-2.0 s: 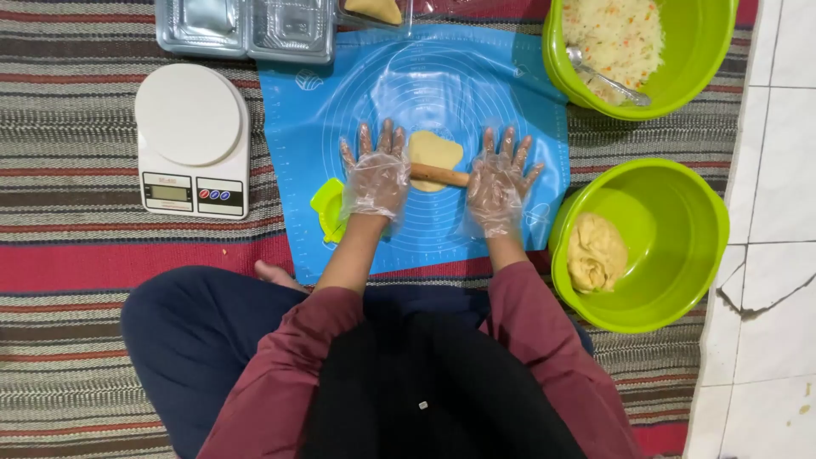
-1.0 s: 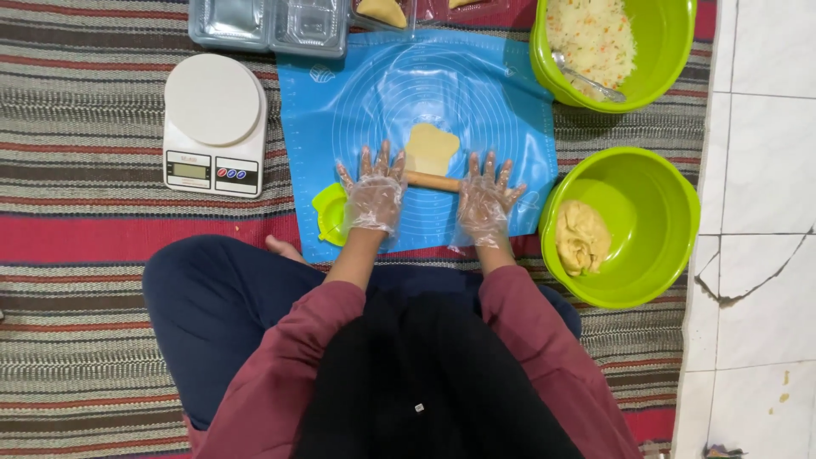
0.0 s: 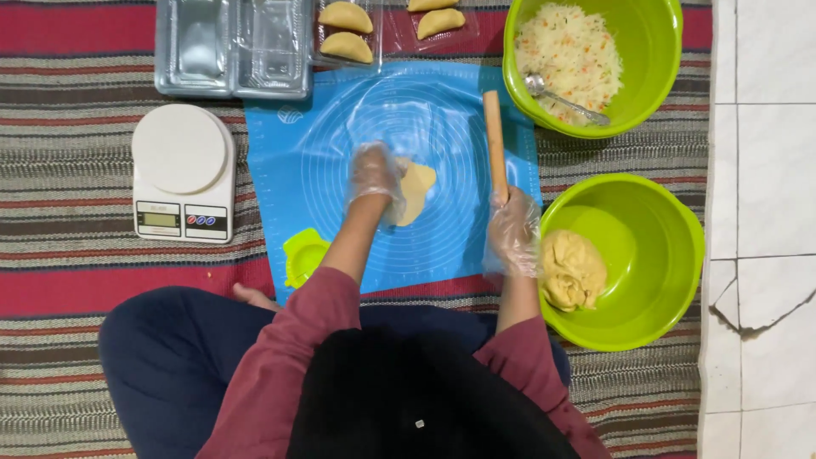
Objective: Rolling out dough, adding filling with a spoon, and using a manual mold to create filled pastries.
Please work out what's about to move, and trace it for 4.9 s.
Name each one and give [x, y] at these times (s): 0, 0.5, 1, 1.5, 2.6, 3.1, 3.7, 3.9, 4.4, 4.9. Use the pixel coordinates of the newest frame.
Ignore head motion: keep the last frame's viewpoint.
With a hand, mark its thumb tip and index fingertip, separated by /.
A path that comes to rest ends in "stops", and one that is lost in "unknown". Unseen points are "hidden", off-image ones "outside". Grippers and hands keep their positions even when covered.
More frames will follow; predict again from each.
wooden rolling pin: [496, 153] [495, 141] [489, 148] [415, 193] [427, 186] [430, 179] [438, 163] [440, 162] [435, 147] [428, 153]
flat dough sheet: [411, 193] [418, 194] [438, 182] [420, 185] stops
left hand: [403, 167]/[384, 155] [413, 177]/[407, 184] [416, 163]/[414, 161] [354, 169]/[349, 170] [418, 152]/[401, 123] [420, 142]/[403, 111] [429, 111]/[407, 78] [439, 98]/[404, 65] [376, 196]/[376, 197] [388, 201]/[388, 207]
right hand: [497, 195]/[494, 197] [500, 182]/[497, 185] [498, 185]/[499, 189] [443, 216]/[444, 202] [458, 174]/[474, 146] [458, 167]/[476, 135] [467, 141]/[486, 108] [471, 140]/[493, 99] [468, 171]/[486, 153] [468, 185]/[477, 160]

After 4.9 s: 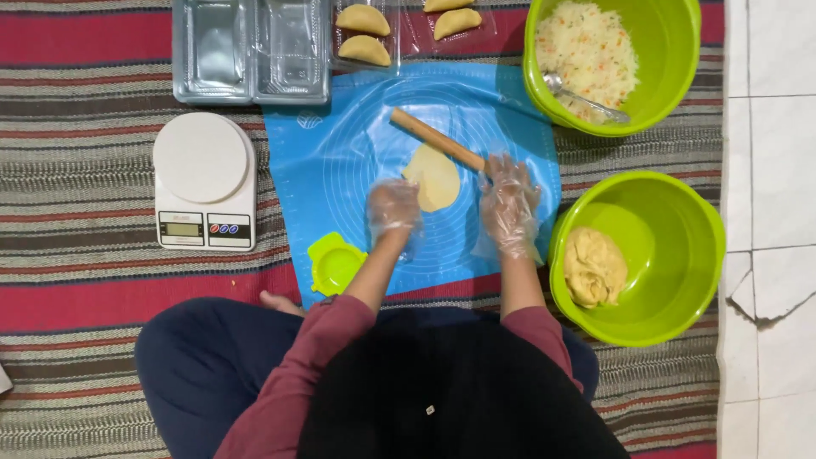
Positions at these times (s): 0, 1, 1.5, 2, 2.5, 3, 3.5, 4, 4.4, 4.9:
wooden rolling pin: [446, 145] [481, 121] [478, 127] [478, 125] [461, 141] [456, 180] [456, 167] [458, 154] [459, 144] [463, 144]
left hand: [404, 194]/[404, 200] [423, 176]/[422, 173] [406, 164]/[402, 167] [442, 168]/[439, 170] [396, 162]/[384, 146] [423, 178]/[407, 158] [420, 157]/[402, 128] [422, 134]/[400, 102] [425, 115]/[400, 80] [431, 126]/[404, 82]
right hand: [487, 178]/[497, 153] [509, 170]/[515, 156] [507, 169]/[511, 160] [509, 171]/[513, 161] [499, 179]/[500, 166] [472, 180]/[482, 173] [460, 181]/[468, 154] [458, 168]/[466, 137] [461, 146]/[466, 117] [466, 133]/[466, 111]

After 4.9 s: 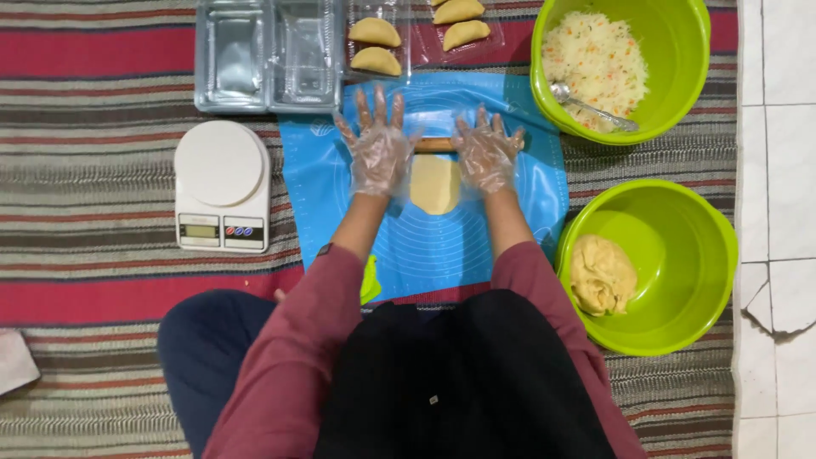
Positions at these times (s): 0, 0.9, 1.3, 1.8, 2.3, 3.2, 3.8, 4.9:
wooden rolling pin: [458, 145] [439, 112] stops
flat dough sheet: [435, 184] [435, 184] [435, 184] [436, 147] [436, 152] [416, 161] [403, 206] [406, 224]
green pastry mold: [365, 278] [365, 278] [365, 278] [363, 241] [371, 239] [404, 220] stops
left hand: [424, 129]/[396, 88] [449, 371]/[445, 341] [405, 219]/[397, 204] [355, 203]/[355, 206] [356, 206]/[362, 209] [388, 158]/[381, 137] [395, 202]/[396, 201] [389, 204]/[393, 199]
right hand: [459, 135]/[460, 114] [532, 297]/[489, 219] [479, 186]/[480, 178] [457, 141]/[465, 133] [461, 144]/[465, 132] [436, 140]/[431, 118] [416, 205]/[418, 169] [427, 231]/[425, 212]

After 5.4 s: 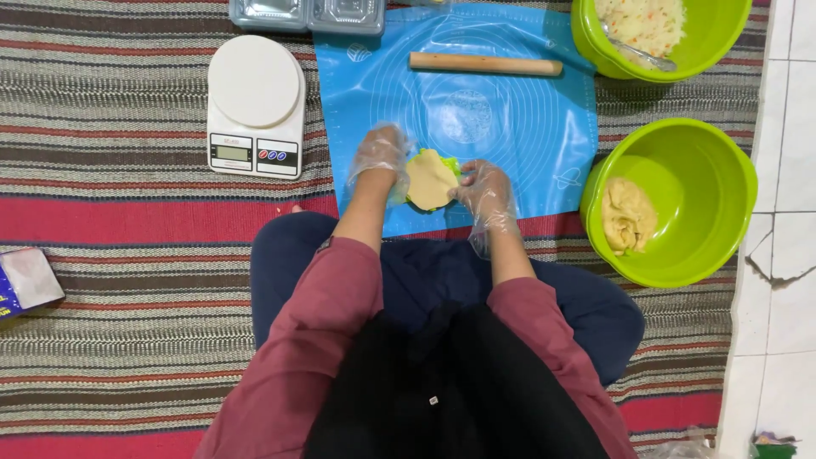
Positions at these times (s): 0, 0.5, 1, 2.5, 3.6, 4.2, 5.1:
flat dough sheet: [430, 180] [432, 178] [441, 179] [461, 208] [465, 228] [460, 231] [461, 234]
green pastry mold: [431, 181] [432, 179] [437, 176] [461, 201] [467, 218] [461, 222] [460, 227]
left hand: [404, 149]/[402, 148] [414, 155]/[407, 154] [426, 161]/[417, 156] [445, 174]/[447, 173] [447, 186]/[447, 193] [450, 183]/[445, 192] [453, 185]/[447, 200]
right hand: [450, 192]/[465, 171] [452, 184]/[465, 167] [469, 182]/[481, 158] [511, 177]/[517, 179] [485, 179]/[489, 174] [473, 177]/[472, 174] [496, 180]/[493, 170]

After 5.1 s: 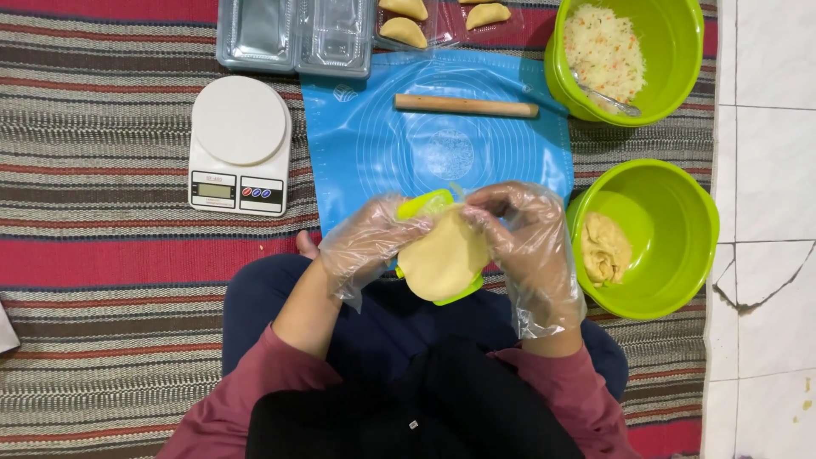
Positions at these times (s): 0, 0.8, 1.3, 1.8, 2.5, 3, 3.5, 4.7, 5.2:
flat dough sheet: [444, 255] [440, 253] [440, 246] [439, 201] [439, 203] [442, 207] [440, 215] [439, 200] [449, 269]
green pastry mold: [441, 249] [438, 247] [436, 238] [431, 197] [435, 200] [436, 206] [433, 214] [431, 200] [446, 264]
left hand: [435, 210]/[428, 224] [432, 212]/[423, 219] [424, 206]/[413, 223] [400, 182]/[399, 183] [416, 194]/[399, 188] [417, 195]/[411, 188] [399, 201]/[404, 198] [399, 191]/[402, 186] [411, 218]/[430, 231]
right hand: [474, 205]/[471, 195] [491, 192]/[487, 200] [476, 195]/[474, 202] [473, 204]/[479, 176] [463, 197]/[483, 191] [485, 194]/[483, 204] [483, 201]/[499, 213] [483, 181]/[467, 168] [453, 221]/[455, 215]

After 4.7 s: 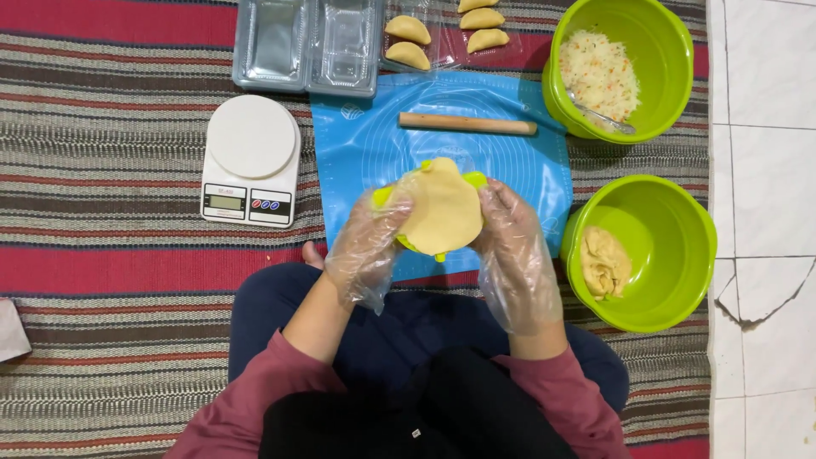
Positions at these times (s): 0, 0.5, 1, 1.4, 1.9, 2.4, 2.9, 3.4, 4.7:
flat dough sheet: [440, 208] [450, 275] [441, 233] [434, 237] [440, 238] [439, 240] [431, 229] [430, 220] [435, 212]
green pastry mold: [432, 208] [448, 270] [438, 227] [431, 230] [434, 231] [434, 234] [427, 224] [425, 216] [420, 206]
left hand: [402, 198]/[405, 194] [414, 226]/[432, 239] [427, 210]/[413, 219] [422, 234]/[432, 211] [420, 206]/[408, 214] [415, 239]/[430, 213] [410, 198]/[401, 201] [408, 207]/[401, 193] [418, 199]/[398, 205]
right hand: [482, 189]/[467, 178] [454, 228]/[456, 223] [488, 191]/[487, 191] [454, 213]/[464, 215] [473, 212]/[480, 208] [487, 218]/[489, 208] [499, 185]/[484, 190] [470, 204]/[473, 219] [470, 207]/[471, 209]

